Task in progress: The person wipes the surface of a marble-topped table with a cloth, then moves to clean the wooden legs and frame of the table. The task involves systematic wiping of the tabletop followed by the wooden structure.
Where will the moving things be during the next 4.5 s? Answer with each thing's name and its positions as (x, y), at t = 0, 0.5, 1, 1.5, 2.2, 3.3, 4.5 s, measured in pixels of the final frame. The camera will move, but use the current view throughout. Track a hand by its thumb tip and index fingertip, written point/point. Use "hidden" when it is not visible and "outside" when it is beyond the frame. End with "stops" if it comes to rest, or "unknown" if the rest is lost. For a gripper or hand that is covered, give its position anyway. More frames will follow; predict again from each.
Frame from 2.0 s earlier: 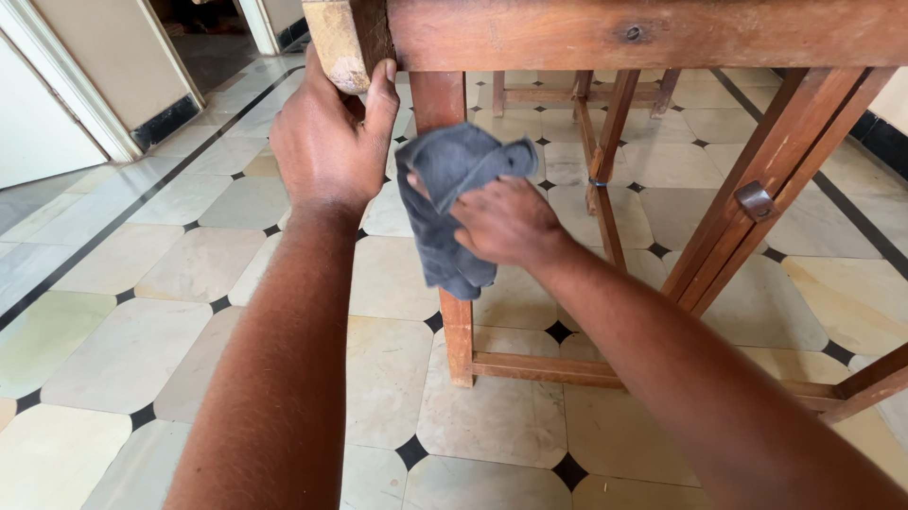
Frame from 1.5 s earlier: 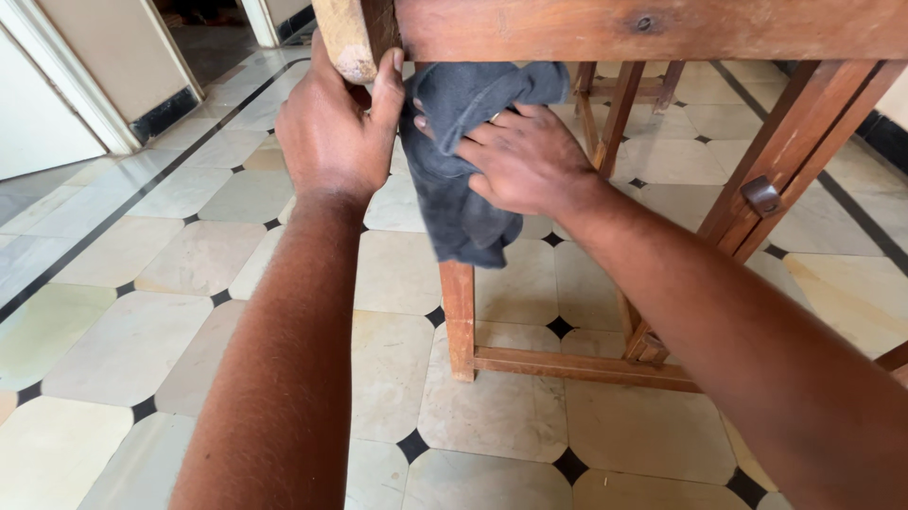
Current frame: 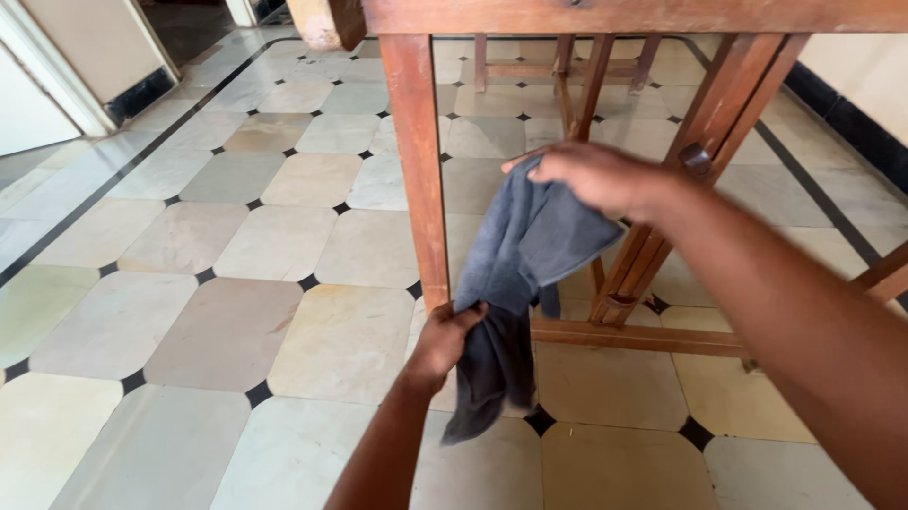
dark gray cloth: (514, 276) (473, 303) (411, 227) (410, 218) (420, 266) (423, 233) (477, 334)
left hand: (485, 304)/(491, 301) (416, 278)/(444, 255) (431, 243)/(388, 225) (445, 258)/(419, 200) (450, 286)/(413, 243) (461, 264)/(438, 216) (498, 323)/(464, 298)
right hand: (529, 173)/(498, 167) (556, 247)/(536, 206) (645, 207)/(618, 181) (686, 197)/(658, 189) (685, 207)/(657, 183) unknown

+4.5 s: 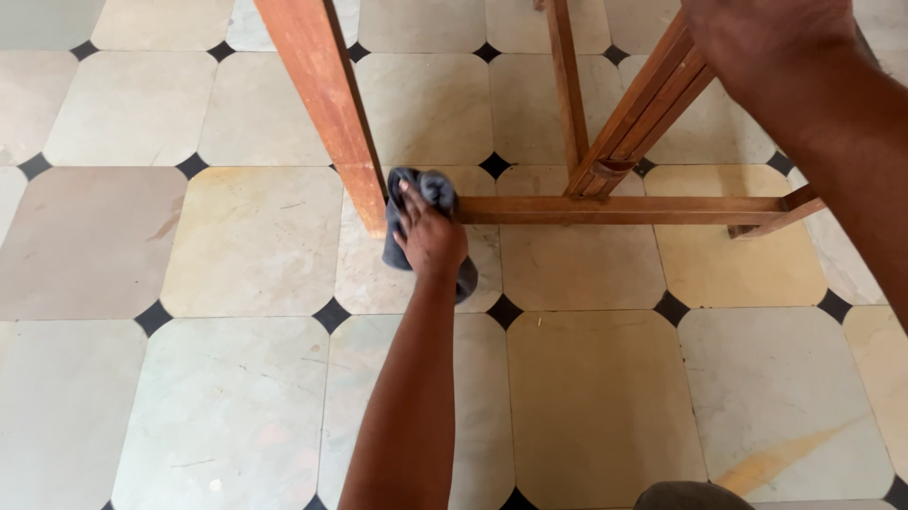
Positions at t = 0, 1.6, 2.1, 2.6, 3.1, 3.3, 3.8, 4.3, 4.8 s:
dark gray cloth: (424, 227) (502, 213) (486, 205) (499, 206) (516, 204) (500, 205) (524, 201) (518, 206) (490, 205)
left hand: (450, 213)/(402, 181) (431, 256)/(427, 190) (422, 227)/(432, 186) (417, 226)/(434, 183) (420, 228)/(435, 184) stops

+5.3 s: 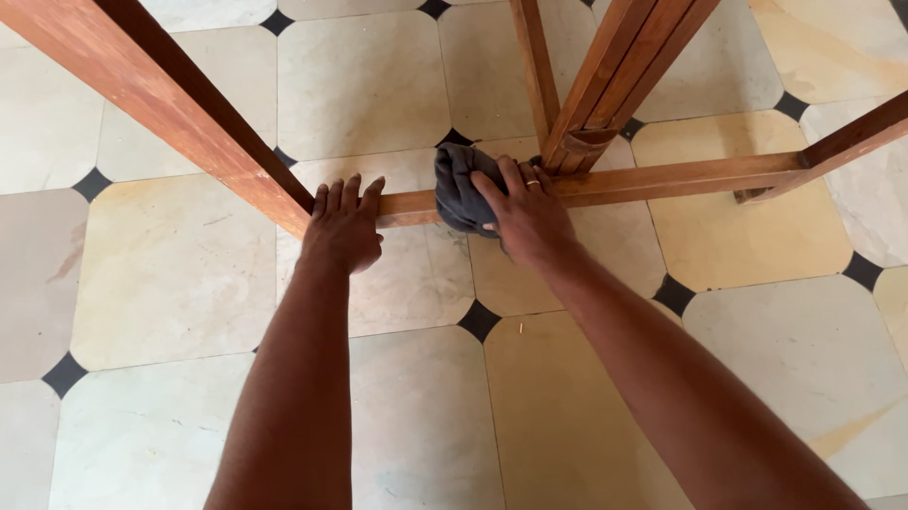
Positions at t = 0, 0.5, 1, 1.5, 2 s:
dark gray cloth: (480, 190) (449, 197) (479, 189) (478, 199) (457, 193)
left hand: (375, 234)/(379, 178) (375, 236)/(378, 181) (373, 237)/(381, 180) (372, 237)/(380, 179) (354, 440)/(363, 371)
right hand: (492, 224)/(477, 175) (428, 223)/(408, 171) (492, 234)/(466, 179) (480, 234)/(469, 165) (469, 229)/(460, 162)

